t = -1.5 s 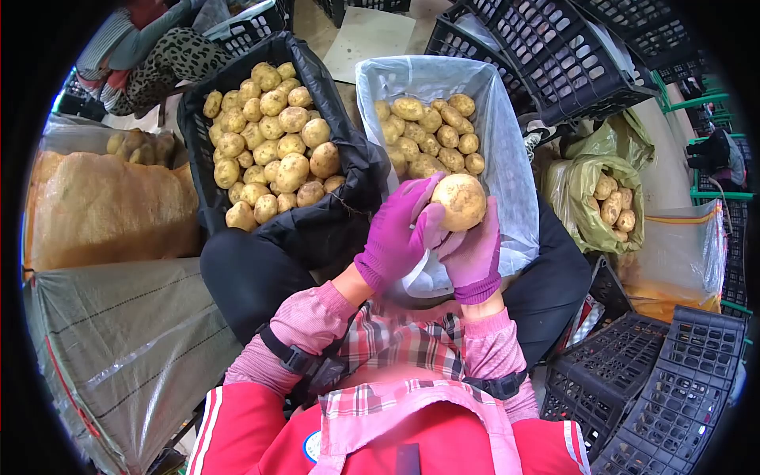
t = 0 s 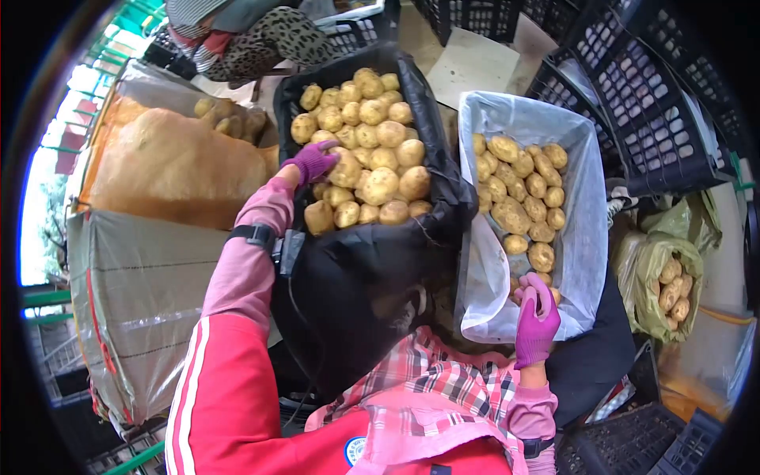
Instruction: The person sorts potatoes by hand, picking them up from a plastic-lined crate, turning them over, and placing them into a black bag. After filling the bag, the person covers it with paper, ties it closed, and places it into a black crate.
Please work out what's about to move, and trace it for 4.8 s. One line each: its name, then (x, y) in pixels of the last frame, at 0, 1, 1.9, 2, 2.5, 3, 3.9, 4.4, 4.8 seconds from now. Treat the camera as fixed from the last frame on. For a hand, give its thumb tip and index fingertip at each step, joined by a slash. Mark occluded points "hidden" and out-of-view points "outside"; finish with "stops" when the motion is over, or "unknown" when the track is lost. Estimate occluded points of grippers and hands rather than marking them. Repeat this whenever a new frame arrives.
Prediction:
round yellow potato: hidden (494, 195) (453, 263) (451, 269) (311, 179) (312, 189) stops
round blemished potato: hidden hidden hidden hidden hidden hidden (474, 239) (469, 248) (465, 255)
left hand: (341, 158)/(338, 150) (452, 254)/(455, 238) (442, 270)/(463, 226) (438, 279)/(466, 234) (309, 187)/(313, 166) (438, 235)/(442, 202) (465, 243)/(464, 217) (450, 234)/(466, 225) (460, 259)/(472, 229)
right hand: (529, 288)/(530, 275) (493, 192)/(494, 195) (462, 269)/(472, 228) (482, 252)/(474, 237) (462, 296)/(471, 273) (506, 200)/(518, 184) (468, 258)/(489, 216) (494, 246)/(493, 222) (490, 237)/(484, 224)

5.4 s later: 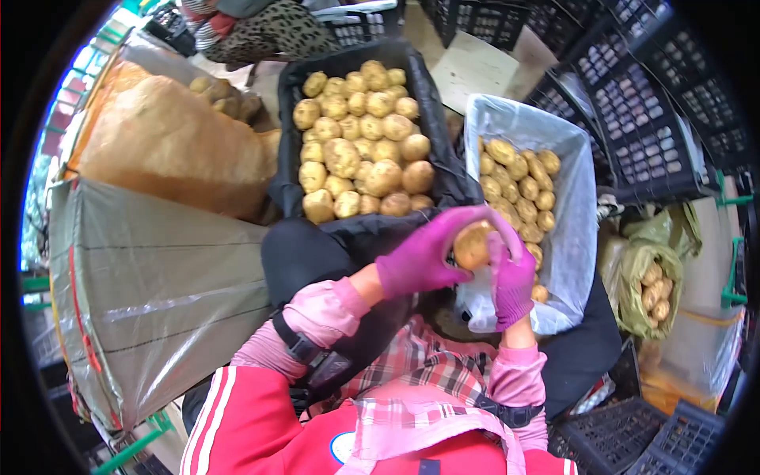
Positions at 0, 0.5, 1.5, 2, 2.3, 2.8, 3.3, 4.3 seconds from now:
round blemished potato: (474, 246) (359, 123) (354, 129) stops
long oval potato: (501, 151) (501, 151) (505, 160) (483, 221) (489, 225) (445, 187) (369, 142) (367, 146)
brownish oval potato: hidden hidden hidden hidden hidden hidden (540, 245) (431, 189)
left hand: (470, 276)/(485, 212) (368, 136)/(353, 106) (467, 231)/(461, 204) (465, 220)/(472, 204) (476, 229)/(482, 198) (453, 202)/(443, 167) (386, 150)/(374, 119) (442, 193)/(428, 172)
right hand: (488, 238)/(494, 220) (523, 242)/(515, 230) (513, 165)/(506, 162) (497, 234)/(505, 205) (514, 238)/(516, 206) (542, 227)/(534, 220) (535, 239)/(546, 229) (516, 246)/(525, 219)

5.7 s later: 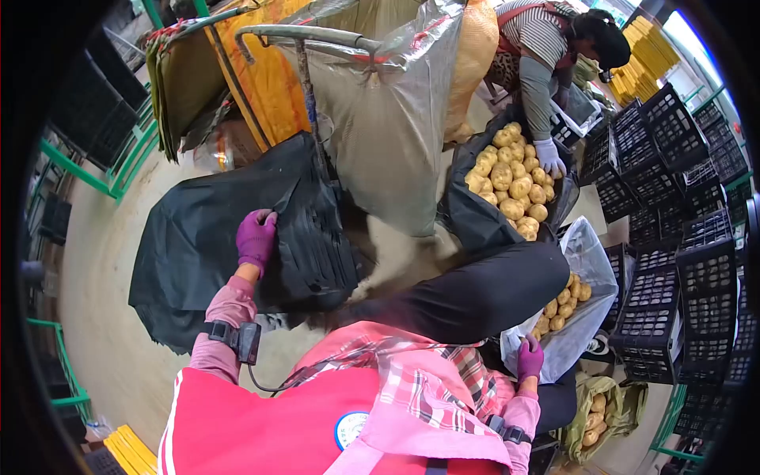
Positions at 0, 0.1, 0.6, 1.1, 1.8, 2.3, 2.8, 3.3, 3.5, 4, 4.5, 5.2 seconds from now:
empty black fabric bag: (232, 243) (225, 241) (449, 251) (513, 278) (526, 289) (525, 308) (532, 304) (514, 300) (511, 297) (513, 302) (521, 288) (520, 281)
left hand: (274, 213)/(269, 214) (257, 201)/(256, 199) (506, 267)/(504, 254) (509, 266)/(522, 251) (522, 255)/(523, 249) (531, 293)/(530, 286) (533, 286)/(535, 276) (527, 267)/(531, 269) (514, 255)/(518, 261) (535, 261)/(534, 259) (513, 218)/(511, 233) (488, 205)/(500, 196)
right hand: (526, 341)/(527, 335) (524, 342)/(527, 336) (527, 297)/(539, 256) (544, 257)/(539, 244) (585, 265)/(576, 256) (564, 299)/(572, 286) (582, 288)/(560, 282) (544, 307)/(557, 272) (554, 297)/(552, 289) (547, 277)/(554, 272) (586, 282)/(579, 278) (630, 301)/(616, 292)

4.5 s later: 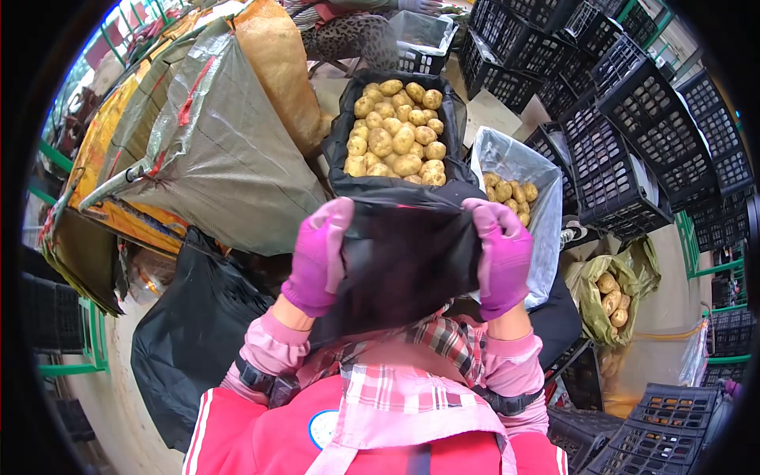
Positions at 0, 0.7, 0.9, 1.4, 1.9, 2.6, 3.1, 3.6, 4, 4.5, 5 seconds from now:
empty black fabric bag: (404, 261) (395, 258) (406, 266) (409, 246) (453, 237) (512, 194) (518, 220) (509, 292) (508, 288) (590, 333) (517, 309)
left hand: (348, 204)/(365, 214) (325, 205)/(336, 186) (337, 234)/(346, 220) (370, 107)/(380, 104) (407, 112)/(410, 107) (482, 154)/(498, 147) (514, 151)/(514, 124) (525, 251)/(515, 245) (522, 215)/(514, 219) (555, 299)/(566, 296) (466, 340)/(479, 328)
right hand: (478, 208)/(471, 208) (543, 198)/(523, 196) (584, 202)/(567, 193) (554, 277)/(540, 228) (565, 220)/(560, 196) (641, 234)/(672, 232) (550, 229)/(535, 256) (584, 242)/(558, 241) (543, 276)/(534, 267) (531, 329)/(532, 319) unknown

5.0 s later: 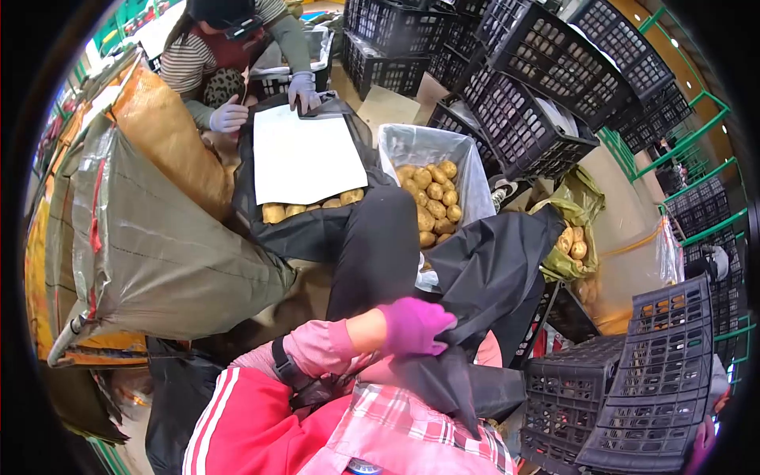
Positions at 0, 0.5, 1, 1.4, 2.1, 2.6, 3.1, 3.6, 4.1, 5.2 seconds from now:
empty black fabric bag: (475, 297) (442, 192) (442, 192) (442, 192) (442, 192) (442, 192) (442, 192) (442, 192) hidden (494, 230)
black liner bag filled with potatoes: (309, 184) (309, 184) (311, 188) (302, 174) (292, 166) (296, 168) (293, 166) (296, 157) (316, 164) (303, 168)
left hand: (439, 342)/(447, 325) (294, 254)/(282, 241) (230, 159)/(224, 144) (307, 188)/(303, 175) (307, 195)/(312, 188) (340, 202)/(335, 204) (305, 173)/(301, 189) (295, 138)/(265, 123) (296, 215)/(280, 195) (293, 199)/(271, 182)
right hand: (689, 433)/(705, 420) (424, 198)/(424, 166) (340, 218)/(345, 206) (333, 164)/(328, 159) (304, 196)/(324, 192) (326, 215)/(345, 206) (295, 172)/(317, 190) (302, 17)/(293, 29) (286, 56)/(283, 65) (467, 257)/(476, 254)

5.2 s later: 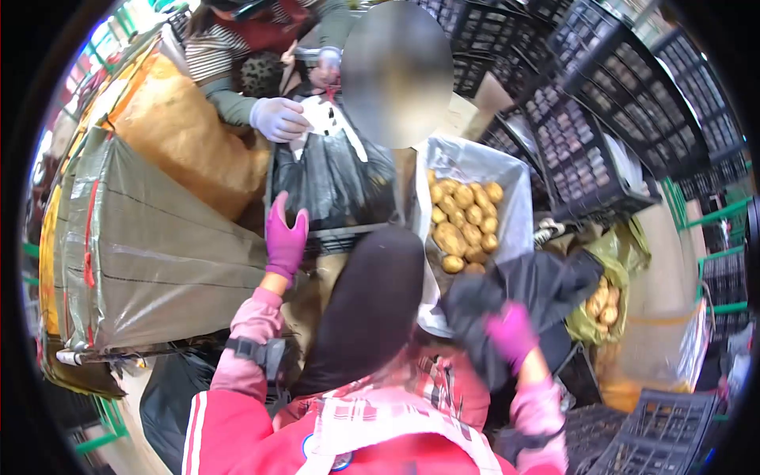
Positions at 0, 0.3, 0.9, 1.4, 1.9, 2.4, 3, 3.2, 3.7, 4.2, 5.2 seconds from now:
empty black fabric bag: (517, 303) (432, 246) (495, 168) (476, 213) (476, 249) (476, 249) (476, 249) (476, 249) (476, 249) hidden hidden
crate lined with white plastic: (469, 226) (469, 226) (469, 226) (452, 238) (467, 239) (482, 250) (463, 239) stops
empty black plastic crate: (659, 433) (659, 433) (659, 433) (659, 433) (659, 433) (659, 433) outside outside (677, 296) (444, 130) (416, 127)
left hand: (304, 214)/(283, 192) (424, 246)/(437, 210) (394, 221)/(389, 197) (384, 254)/(385, 226) (404, 270)/(410, 250) (467, 260)/(480, 247) outside outside (525, 367)/(536, 314) (310, 202)/(329, 191) (302, 190)/(318, 186)
right hand: (481, 318)/(494, 312) (447, 218)/(445, 172) (506, 211)/(508, 179) (487, 246)/(480, 218) (469, 302)/(480, 263) unknown

